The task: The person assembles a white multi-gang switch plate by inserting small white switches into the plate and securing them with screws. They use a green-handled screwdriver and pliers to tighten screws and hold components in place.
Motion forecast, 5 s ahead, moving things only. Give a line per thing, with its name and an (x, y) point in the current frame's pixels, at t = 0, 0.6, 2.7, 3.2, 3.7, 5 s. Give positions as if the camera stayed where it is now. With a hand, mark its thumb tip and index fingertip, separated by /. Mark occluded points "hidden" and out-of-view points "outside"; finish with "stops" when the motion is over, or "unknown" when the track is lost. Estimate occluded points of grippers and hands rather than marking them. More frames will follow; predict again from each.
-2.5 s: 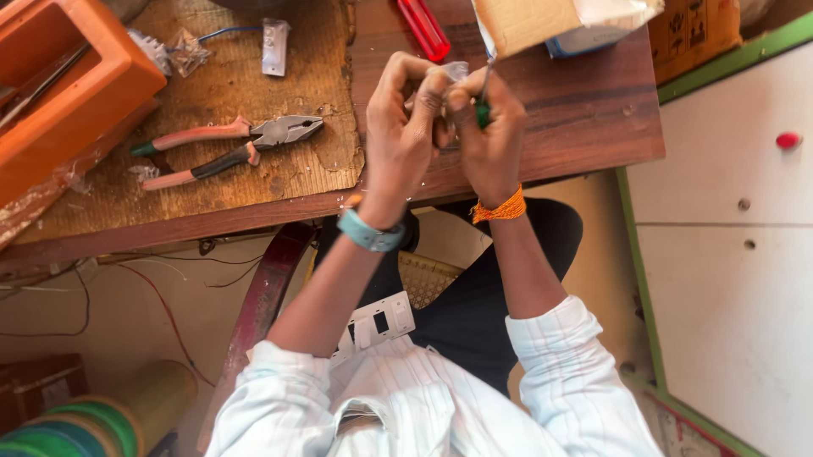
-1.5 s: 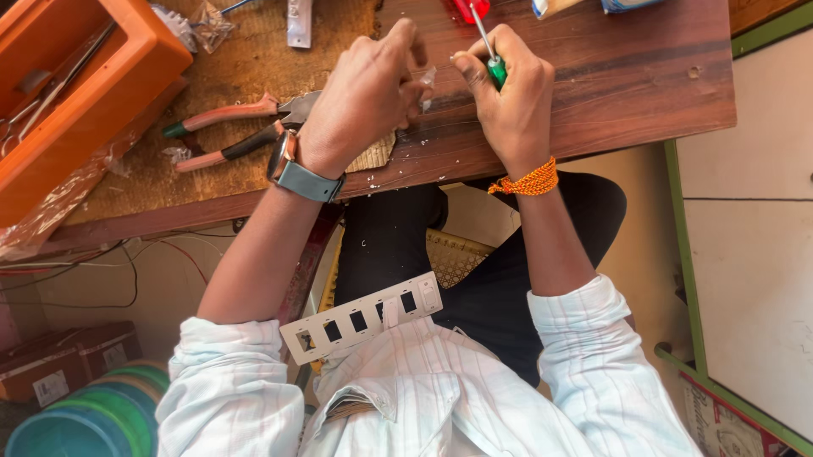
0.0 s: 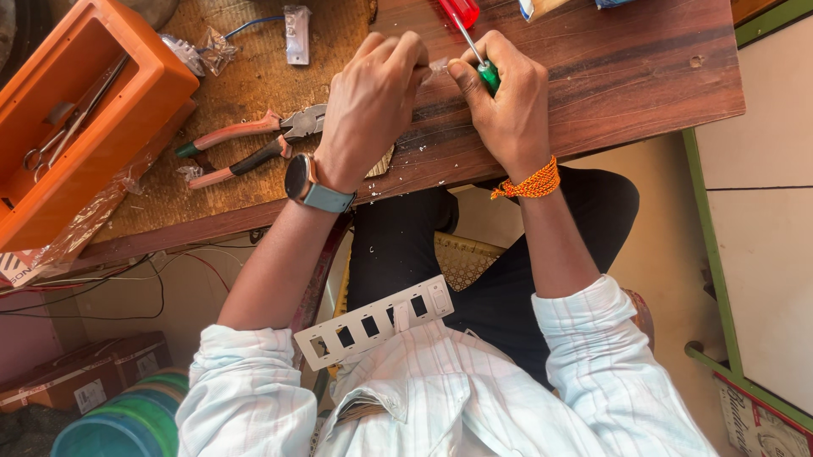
green-handled screwdriver: (484, 67) (487, 69) (475, 91) (473, 98) (483, 60) (477, 78)
small metal screw: hidden (423, 93) hidden hidden (438, 69) hidden
left hand: (422, 68)/(412, 61) (420, 80)/(431, 25) unknown
right hand: (444, 62)/(468, 74) (448, 64)/(471, 77) (438, 85)/(441, 77) (434, 99)/(445, 87) (439, 68)/(442, 57) (446, 78)/(447, 98)

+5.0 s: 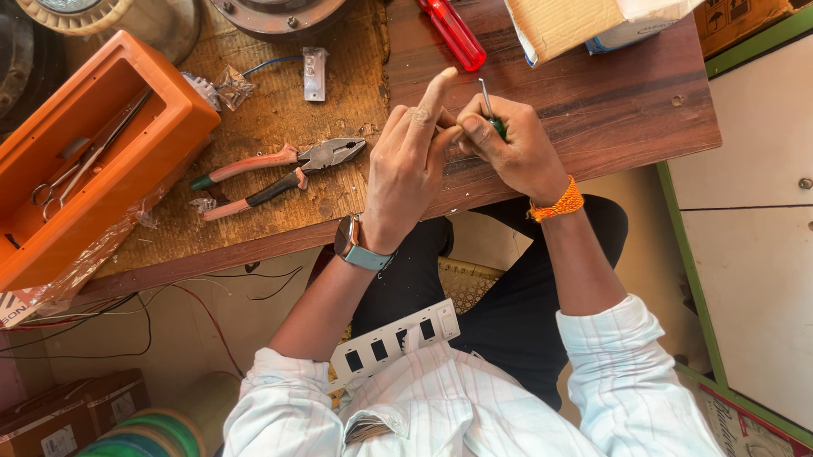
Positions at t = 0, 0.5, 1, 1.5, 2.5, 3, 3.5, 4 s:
left hand: (453, 128)/(442, 68) (447, 126)/(426, 63) (449, 128)/(445, 75) (454, 130)/(457, 113) (449, 131)/(451, 114) stops

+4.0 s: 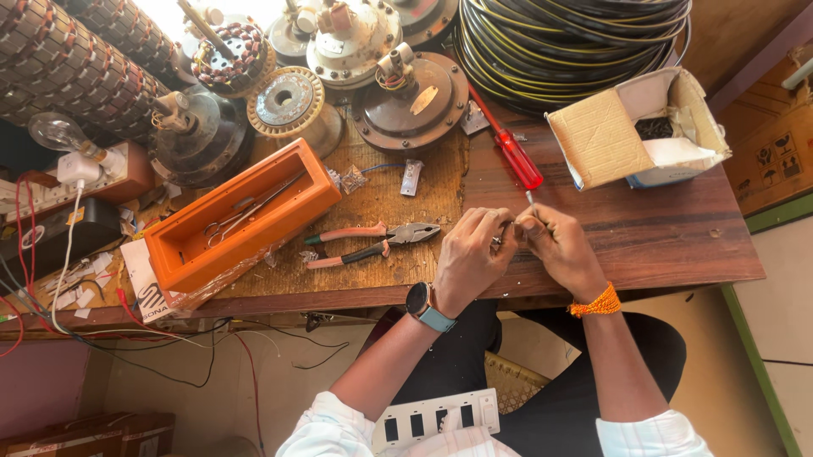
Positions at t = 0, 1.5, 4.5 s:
green-handled screwdriver: (539, 218) (553, 234) hidden
left hand: (511, 231)/(509, 215) (512, 236)/(509, 222) (460, 433)/(474, 396)

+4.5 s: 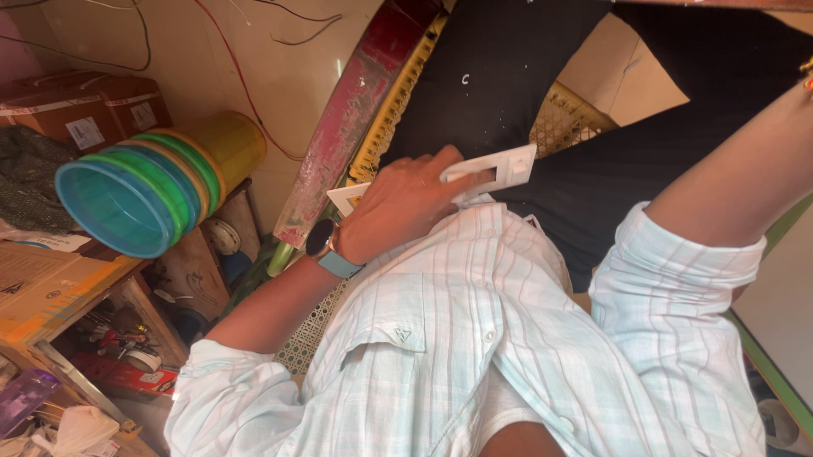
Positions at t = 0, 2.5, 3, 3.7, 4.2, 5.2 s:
green-handled screwdriver: hidden (809, 66) (520, 160) (543, 159) (493, 198) outside
white multi-gang switch plate: (434, 182) (440, 167) (423, 145) (424, 156) (372, 146) (363, 181)
small white switch: hidden (442, 169) (429, 150) (428, 160) (375, 151) (396, 130)
left hand: (456, 214)/(486, 175) (462, 177)/(476, 129) (461, 155)/(467, 134) (452, 170)/(449, 108) (413, 151)/(367, 92) (384, 109)/(475, 40)

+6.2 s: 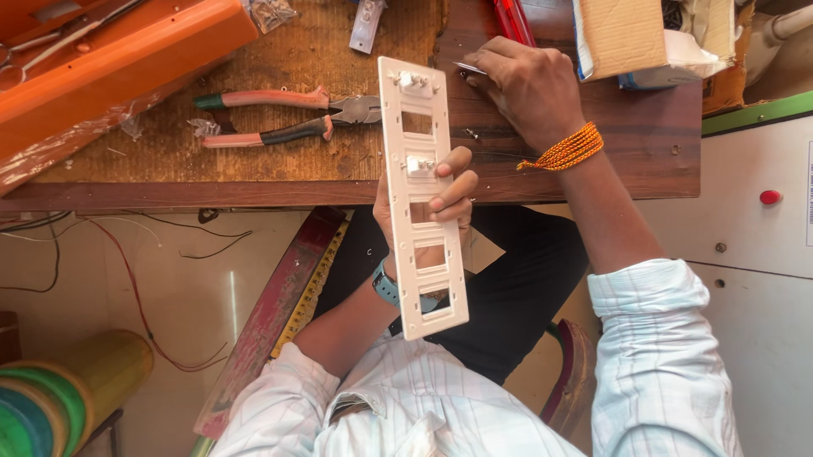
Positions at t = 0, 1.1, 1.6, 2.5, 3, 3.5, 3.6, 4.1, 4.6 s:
green-handled screwdriver: (489, 75) (548, 95) (512, 172) (500, 189) (499, 180) (492, 194) (504, 223) (546, 181) (565, 98)
white multi-gang switch plate: (423, 197) (436, 184) (447, 188) (448, 189) (451, 188) (454, 191) (454, 194) (456, 193) (471, 207)
small white switch: (418, 166) (442, 166) (449, 175) (443, 166) (449, 165) (451, 168) (451, 170) (454, 169) (465, 185)
left hand: (387, 162)/(436, 149) (418, 161)/(453, 142) (429, 161)/(455, 125) (433, 163)/(446, 112) (434, 163)/(444, 114) (440, 166)/(449, 115) (439, 165)/(450, 117) (440, 167)/(444, 121) (454, 192)/(479, 151)
right hand: (469, 78)/(473, 60) (487, 84)/(494, 84) (453, 164)/(459, 147) (449, 163)/(459, 152) (475, 164)/(464, 148) (484, 174)/(467, 154) (484, 176)/(468, 157) (530, 145)/(512, 133) (566, 88)/(560, 77)

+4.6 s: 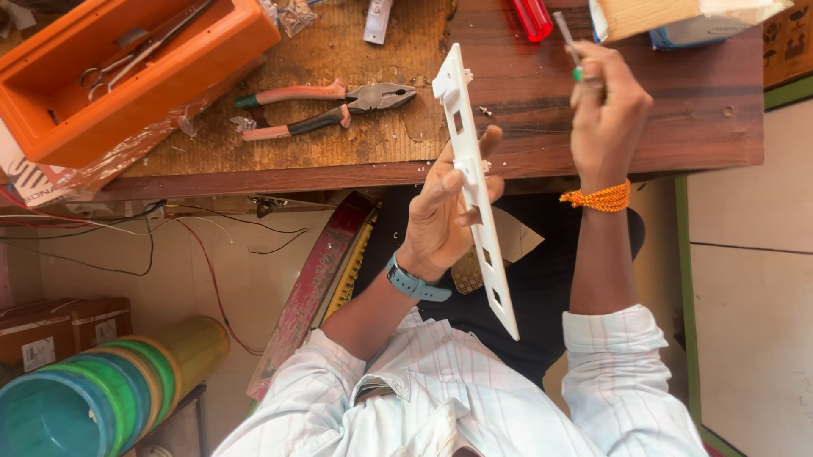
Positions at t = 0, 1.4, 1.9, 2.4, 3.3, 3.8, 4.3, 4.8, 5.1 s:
green-handled screwdriver: (578, 71) (558, 192) (547, 197) (548, 194) (542, 194) (544, 180) (666, 153) (568, 107) (522, 85)
white multi-gang switch plate: (474, 190) (478, 182) (485, 184) (486, 183) (483, 185) (486, 187) (467, 250) (394, 300) (366, 321)
small white switch: (466, 169) (478, 176) (485, 177) (486, 178) (485, 178) (486, 179) (473, 244) hidden hidden
small metal screw: (485, 112) (485, 112) (485, 112) (485, 112) (485, 112) (485, 112) (485, 112) (482, 97) (482, 90)
left hand: (453, 177)/(481, 134) (498, 179)/(444, 116) (501, 180)/(457, 126) (505, 181)/(458, 127) (505, 180)/(464, 135) (506, 178)/(470, 139) (481, 251)/(485, 208) (433, 300)/(446, 278) (411, 306)/(419, 292)
right hand: (577, 61)/(571, 49) (553, 199)/(593, 171) (545, 205)/(553, 182) (545, 202)/(551, 187) (529, 208)/(536, 179) (537, 202)/(555, 169) (613, 132)/(604, 126) (486, 100)/(493, 89) (488, 92)/(489, 77)

